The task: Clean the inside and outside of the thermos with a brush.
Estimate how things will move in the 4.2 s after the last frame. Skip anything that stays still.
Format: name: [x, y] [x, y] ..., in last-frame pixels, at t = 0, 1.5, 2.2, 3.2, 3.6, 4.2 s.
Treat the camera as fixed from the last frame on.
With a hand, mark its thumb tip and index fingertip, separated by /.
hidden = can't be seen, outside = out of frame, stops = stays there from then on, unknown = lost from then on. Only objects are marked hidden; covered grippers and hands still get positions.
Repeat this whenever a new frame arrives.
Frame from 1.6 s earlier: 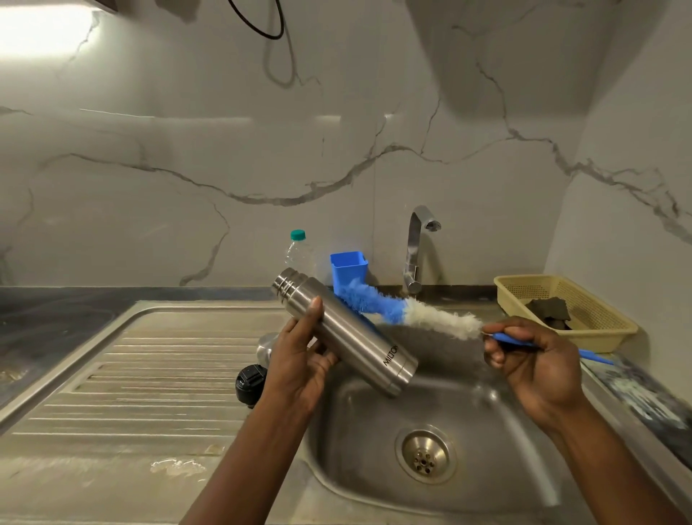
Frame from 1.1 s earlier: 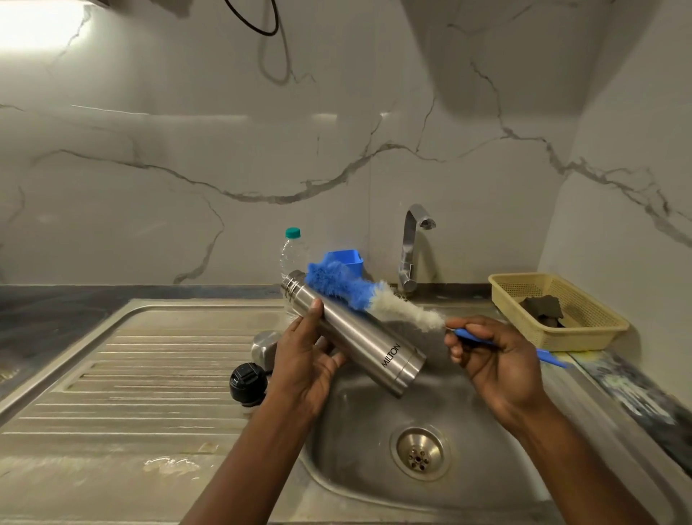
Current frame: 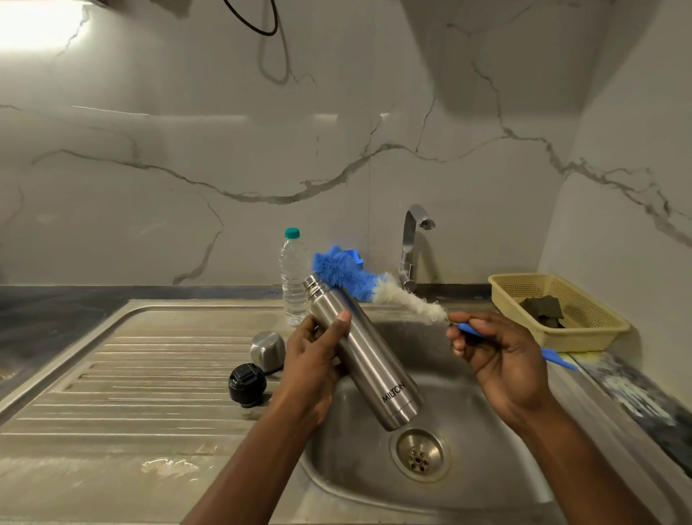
stainless steel thermos: [362, 353] [331, 323] [303, 309] [284, 312] [287, 310] [309, 325]
blue and white bottle brush: [435, 314] [452, 322] [456, 326] [485, 329] [481, 327] [439, 332]
left hand: [347, 320]/[342, 313] [309, 303]/[310, 295] [282, 294]/[279, 286] [266, 295]/[276, 297] [268, 294]/[275, 299] [294, 298]/[299, 305]
right hand: [476, 324]/[456, 320] [497, 325]/[476, 324] [498, 329]/[479, 331] [534, 324]/[517, 333] [535, 327]/[519, 332] [488, 332]/[467, 337]

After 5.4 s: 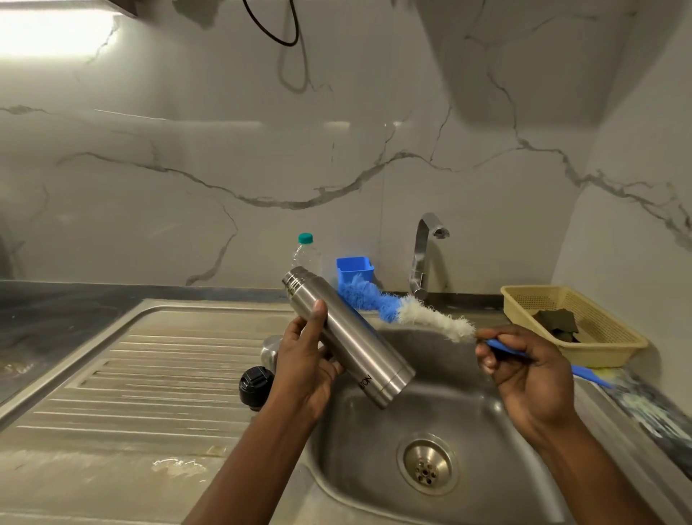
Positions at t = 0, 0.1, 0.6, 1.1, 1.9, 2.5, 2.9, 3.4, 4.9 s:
stainless steel thermos: [348, 336] [352, 338] [356, 340] [364, 350] [367, 349] [368, 353] [367, 347] [350, 331] [300, 311]
blue and white bottle brush: [460, 330] [451, 329] [449, 325] [461, 323] [442, 319] [436, 321] [443, 321] [458, 328] [495, 341]
left hand: [325, 306]/[325, 310] [329, 308]/[330, 312] [335, 309]/[333, 310] [346, 317]/[344, 312] [345, 313]/[348, 316] [353, 320]/[353, 321] [349, 317]/[348, 318] [331, 311]/[335, 309] [296, 302]/[293, 302]
right hand: [504, 336]/[485, 335] [493, 339]/[471, 336] [496, 335]/[473, 330] [504, 333]/[482, 328] [485, 335]/[465, 330] [481, 332]/[458, 328] [485, 334]/[463, 328] [501, 337]/[482, 335] [541, 341]/[530, 350]

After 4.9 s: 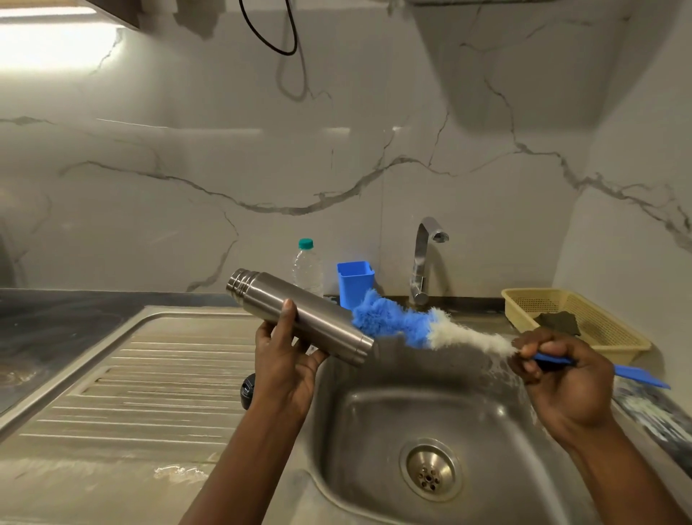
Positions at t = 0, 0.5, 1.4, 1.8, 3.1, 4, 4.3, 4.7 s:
stainless steel thermos: [301, 316] [306, 319] [301, 322] [306, 324] [334, 329] [369, 352] [369, 351] [367, 346]
blue and white bottle brush: [495, 344] [484, 343] [468, 343] [469, 344] [471, 340] [457, 319] stops
left hand: [297, 308]/[294, 307] [301, 310]/[299, 309] [304, 309]/[299, 314] [307, 313]/[298, 314] [330, 313]/[324, 312] [375, 335]/[364, 316] [372, 339]/[365, 317] [363, 333]/[360, 318]
right hand: [542, 344]/[530, 353] [525, 347]/[514, 356] [512, 348]/[500, 355] [514, 348]/[500, 355] [513, 342]/[500, 348] [496, 334]/[478, 335] stops

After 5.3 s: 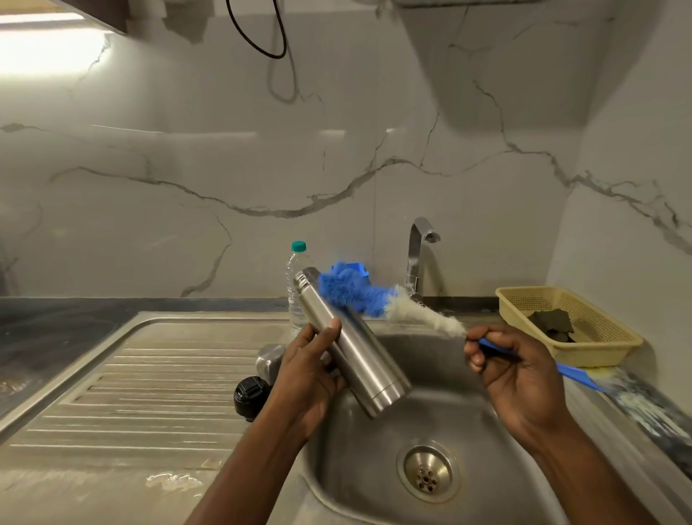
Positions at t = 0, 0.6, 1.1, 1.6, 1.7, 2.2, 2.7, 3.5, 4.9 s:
stainless steel thermos: [351, 342] [344, 339] [312, 322] [284, 318] [292, 320] [293, 319] [283, 320] [320, 323] [344, 336]
blue and white bottle brush: [450, 327] [433, 330] [464, 340] [472, 347] [442, 347] [459, 348] [483, 343] [456, 335] [453, 321]
left hand: [339, 326]/[343, 317] [336, 326]/[333, 315] [309, 313]/[306, 308] [289, 310]/[283, 308] [294, 311]/[293, 309] [300, 313]/[291, 311] [288, 309]/[287, 309] [314, 315]/[317, 314] [346, 325]/[338, 310]
right hand: [492, 335]/[475, 337] [475, 340]/[455, 342] [507, 341]/[495, 349] [519, 346]/[506, 358] [490, 348]/[477, 358] [503, 344]/[494, 355] [532, 339]/[521, 352] [496, 339]/[486, 348] [493, 334]/[480, 335]

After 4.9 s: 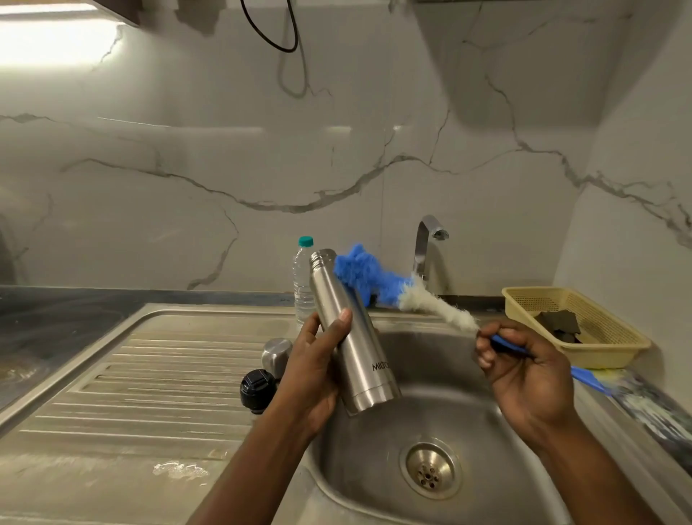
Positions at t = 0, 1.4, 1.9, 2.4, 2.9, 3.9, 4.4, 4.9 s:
stainless steel thermos: [351, 331] [326, 317] [295, 313] [273, 306] [275, 306] [275, 306] [262, 307] [272, 309]
blue and white bottle brush: [461, 319] [471, 334] [491, 332] [459, 332] [461, 330] [454, 330] [462, 337] [457, 336]
left hand: [354, 321]/[345, 305] [328, 316]/[314, 298] [306, 312]/[290, 299] [294, 303]/[271, 289] [294, 303]/[271, 288] [290, 303]/[275, 292] [281, 301]/[266, 292] [287, 301]/[271, 294]
right hand: [501, 332]/[489, 333] [511, 338]/[497, 346] [533, 340]/[524, 346] [488, 342]/[475, 337] [488, 338]/[479, 334] [482, 341]/[473, 338] [493, 342]/[487, 343] [485, 344]/[479, 344]

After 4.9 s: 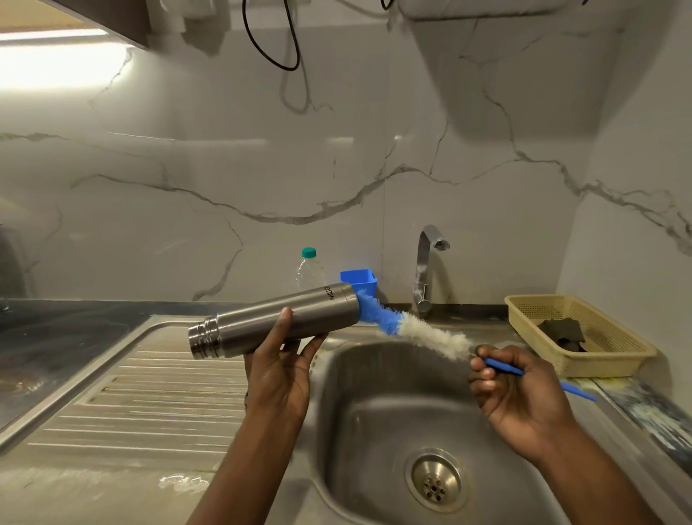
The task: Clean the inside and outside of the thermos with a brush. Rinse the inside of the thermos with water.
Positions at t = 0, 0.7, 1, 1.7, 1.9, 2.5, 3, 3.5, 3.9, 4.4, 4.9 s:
stainless steel thermos: [276, 320] [271, 320] [269, 318] [271, 320] [281, 318] [304, 328] [310, 329] [312, 328] [321, 333] [404, 348] [455, 355]
blue and white bottle brush: [460, 346] [455, 348] [459, 347] [476, 329] [467, 333] [424, 246] [360, 245] [359, 254] stops
left hand: [291, 313]/[275, 306] [287, 314]/[272, 307] [282, 313]/[272, 305] [290, 309]/[273, 305] [293, 315]/[283, 303] [322, 324]/[304, 315] [331, 327]/[306, 317] [332, 329]/[307, 318] [343, 336]/[317, 319] [412, 342]/[398, 327] [417, 293]/[411, 295]
right hand: [488, 354]/[482, 354] [482, 356]/[476, 355] [488, 355]/[484, 354] [509, 343]/[502, 339] [500, 347]/[491, 342] [451, 234]/[433, 243] [369, 221]/[361, 231] [360, 233]/[361, 238] [383, 202]/[392, 206] [408, 363]/[411, 324] [443, 352]/[453, 342]

